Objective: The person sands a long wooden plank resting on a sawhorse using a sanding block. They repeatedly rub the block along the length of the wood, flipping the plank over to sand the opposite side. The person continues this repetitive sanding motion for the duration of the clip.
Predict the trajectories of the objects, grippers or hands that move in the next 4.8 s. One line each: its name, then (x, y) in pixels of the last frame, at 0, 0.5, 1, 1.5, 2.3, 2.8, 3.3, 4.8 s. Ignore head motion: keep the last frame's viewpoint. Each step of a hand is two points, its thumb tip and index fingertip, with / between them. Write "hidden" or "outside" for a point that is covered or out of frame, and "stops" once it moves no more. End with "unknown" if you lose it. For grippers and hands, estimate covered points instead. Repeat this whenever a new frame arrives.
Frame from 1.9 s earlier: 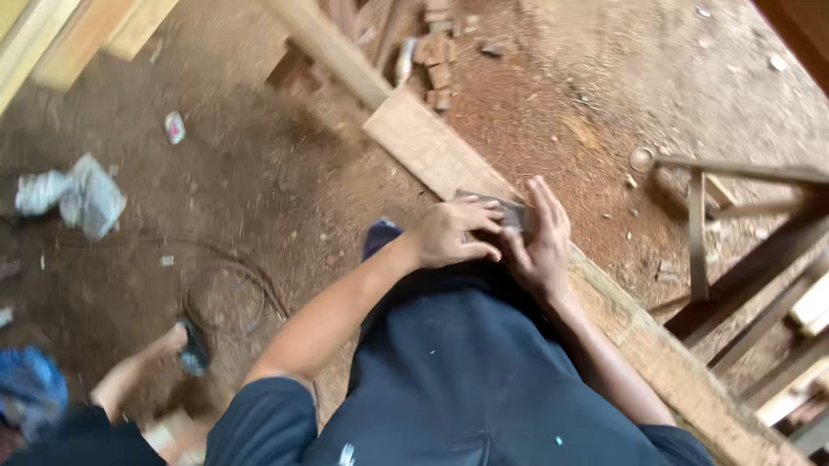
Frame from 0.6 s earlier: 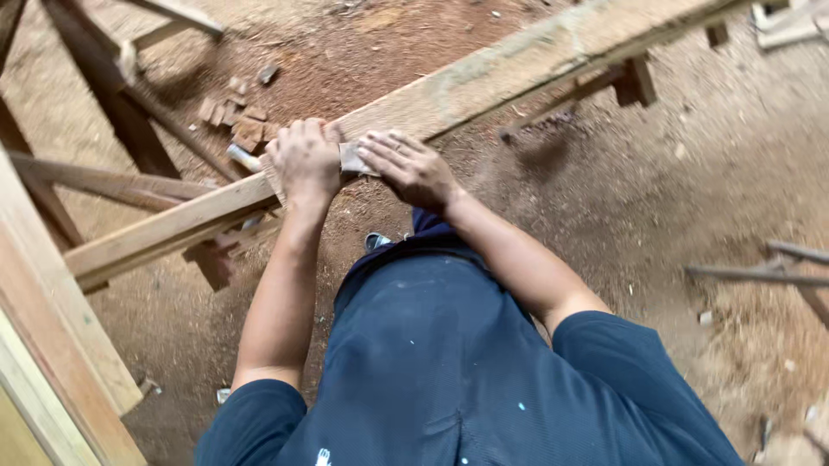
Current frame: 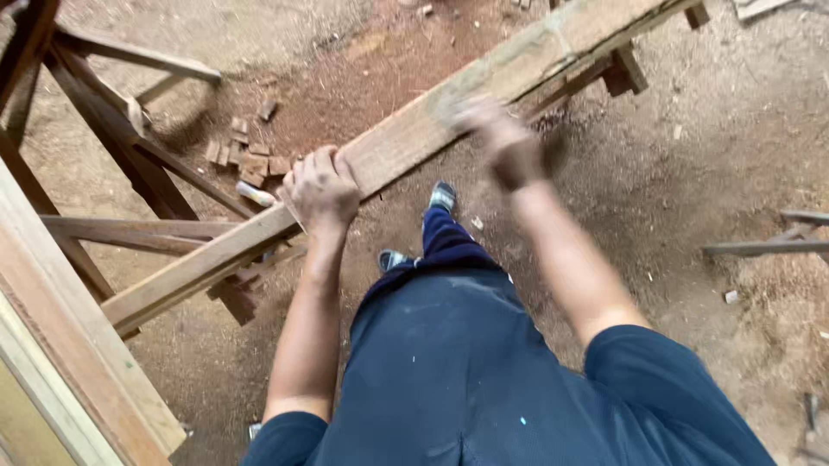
small grey sanding block: (459, 114) (465, 104) (471, 73) (495, 50) (438, 102) (490, 89) (527, 55) outside
long wooden plank: (589, 26) (600, 9) (582, 34) (571, 28) (558, 37) (562, 53) (589, 25) (534, 52)
left hand: (340, 152)/(334, 150) (347, 159)/(331, 155) (395, 192)/(342, 140) (394, 185)/(339, 140) (386, 188)/(332, 150) (382, 202)/(335, 145) (368, 177)/(331, 148) (307, 184)/(282, 197)
right hand: (466, 113)/(439, 106) (468, 100)/(445, 93) (473, 73)/(458, 65) (474, 61)/(469, 55) (447, 108)/(440, 120) (455, 106)/(445, 113) (532, 72)/(519, 75) outside

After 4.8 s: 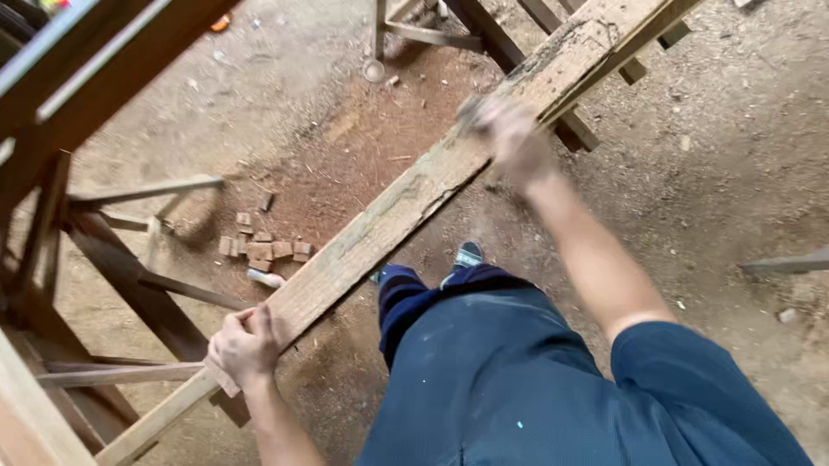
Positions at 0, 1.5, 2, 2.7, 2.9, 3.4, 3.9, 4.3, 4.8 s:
small grey sanding block: (471, 114) (493, 105) (454, 117) (347, 244) (429, 120) (450, 108) stops
left hand: (270, 305)/(252, 314) (260, 312)/(237, 322) (253, 307)/(235, 313) (265, 305)/(235, 306) (273, 298)/(244, 295) (403, 187)/(400, 197) (400, 190)/(396, 194) (385, 192)/(384, 182) (393, 191)/(393, 192)
right hand: (478, 107)/(471, 119) (453, 139)/(452, 131) (457, 114)/(460, 118) (372, 226)/(362, 233) (446, 112)/(442, 113) (470, 102)/(470, 109) stops

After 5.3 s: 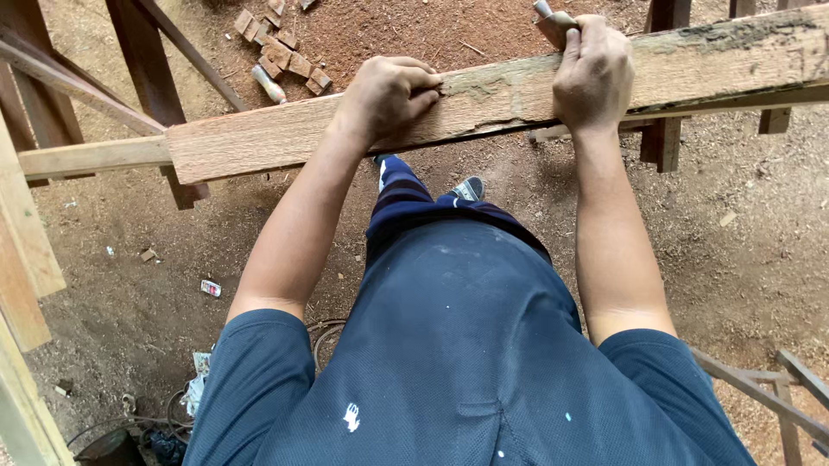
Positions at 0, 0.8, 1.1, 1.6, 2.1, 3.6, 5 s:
small grey sanding block: (553, 23) (551, 21) (548, 23) (551, 24) (545, 33) (561, 30) (572, 30)
left hand: (436, 89)/(439, 80) (429, 60)/(425, 72) (453, 87)/(443, 92) (444, 54)/(444, 74) (472, 122)/(458, 92) (515, 136)/(463, 93) (441, 161)/(400, 110)
right hand: (582, 27)/(574, 29) (579, 28)/(572, 33) (578, 29)/(569, 31) (575, 32)/(570, 37) (571, 37)/(564, 46) (583, 35)/(577, 42) (597, 37)/(589, 36)

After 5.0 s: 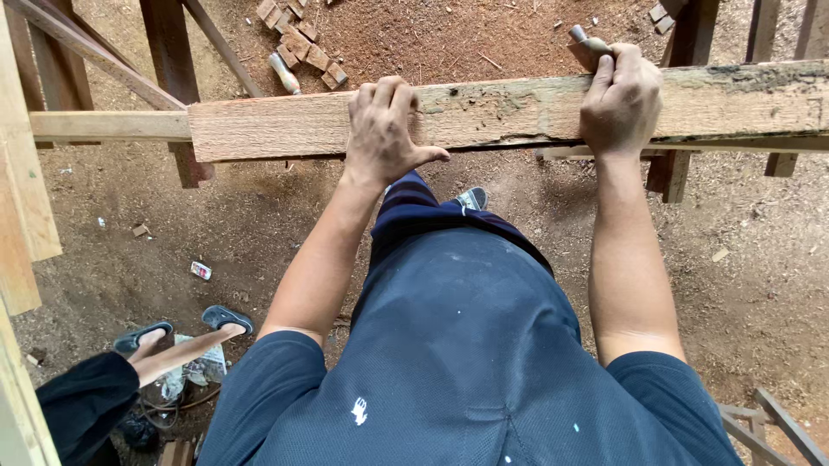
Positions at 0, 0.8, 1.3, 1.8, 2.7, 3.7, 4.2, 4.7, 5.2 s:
small grey sanding block: (589, 48) (592, 46) (597, 48) (614, 52) (514, 95) (400, 137) (494, 111) (514, 118) (412, 142)
long wooden plank: (551, 110) (554, 103) (549, 110) (560, 119) (491, 118) (476, 128) (471, 114) (475, 109) (471, 120)
left hand: (447, 161)/(413, 106) (409, 113)/(390, 70) (407, 62)/(399, 74) (463, 73)/(439, 97) (337, 101)/(323, 134) (328, 120)/(316, 148) (324, 99)/(324, 115) (318, 99)/(325, 109) (317, 101)/(322, 111)
right hand: (613, 58)/(605, 56) (598, 58)/(603, 53) (605, 57)/(605, 59) (616, 63)/(622, 67) (524, 109)/(521, 97) (426, 136)/(419, 137) (467, 121)/(453, 115) (510, 122)/(498, 111) (389, 148)/(387, 143)

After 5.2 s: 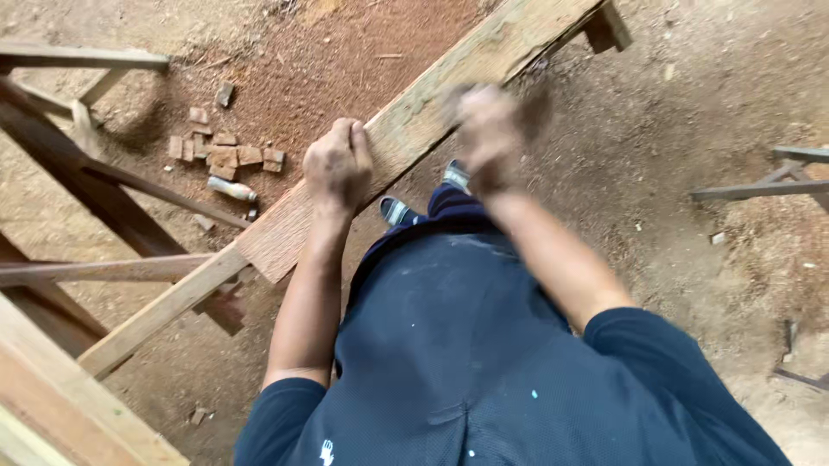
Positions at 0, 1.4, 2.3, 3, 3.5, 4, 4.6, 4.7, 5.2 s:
small grey sanding block: (461, 101) (508, 42) outside outside outside outside (567, 15) outside outside
long wooden plank: (499, 52) (515, 41) outside (540, 20) (526, 23) (506, 51) (501, 51) (507, 51) (516, 57)
left hand: (358, 120)/(361, 129) (359, 121)/(368, 119) (369, 114)/(360, 118) (523, 104)/(473, 28) (506, 101)/(469, 19) (508, 100)/(465, 26) (497, 108)/(460, 36) (498, 113)/(459, 42) (514, 118)/(464, 41)
right hand: (444, 118)/(438, 117) (493, 51)/(483, 57) outside outside outside outside outside outside outside

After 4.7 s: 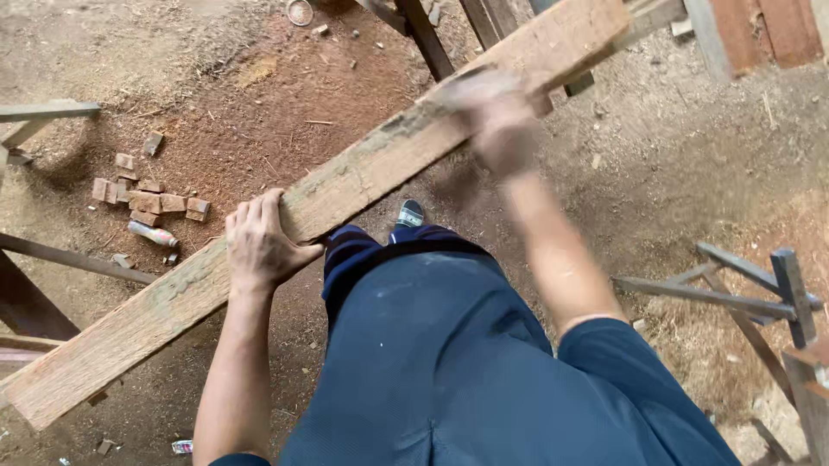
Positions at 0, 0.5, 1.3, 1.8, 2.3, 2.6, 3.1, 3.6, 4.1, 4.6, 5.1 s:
small grey sanding block: (466, 89) (488, 94) (376, 165) (374, 149) (425, 117) (378, 174) (393, 168) (515, 68) (461, 118) (481, 111) (498, 88)
long wooden plank: (330, 194) (337, 201) (298, 212) (293, 210) (299, 206) (308, 198) (300, 200) (285, 209) (303, 221) (301, 212) (290, 204)
left hand: (328, 248)/(276, 192) (340, 254)/(281, 190) (375, 210)/(314, 136) (372, 209)/(323, 141) (366, 209)/(315, 145) (370, 210)/(319, 145) (399, 197)/(344, 103) (423, 162)/(395, 98) (424, 181)/(400, 116) (434, 178)/(399, 106) (436, 176)/(398, 102)
right hand: (514, 77)/(493, 86) (487, 99)/(467, 107) (377, 185)/(367, 164) (405, 109)/(392, 117) (415, 99)/(427, 106) (382, 151)/(394, 156) (416, 145)/(402, 155) (492, 97)/(489, 99) (480, 94)/(477, 81) (479, 119)/(470, 86) (479, 114)/(466, 94)

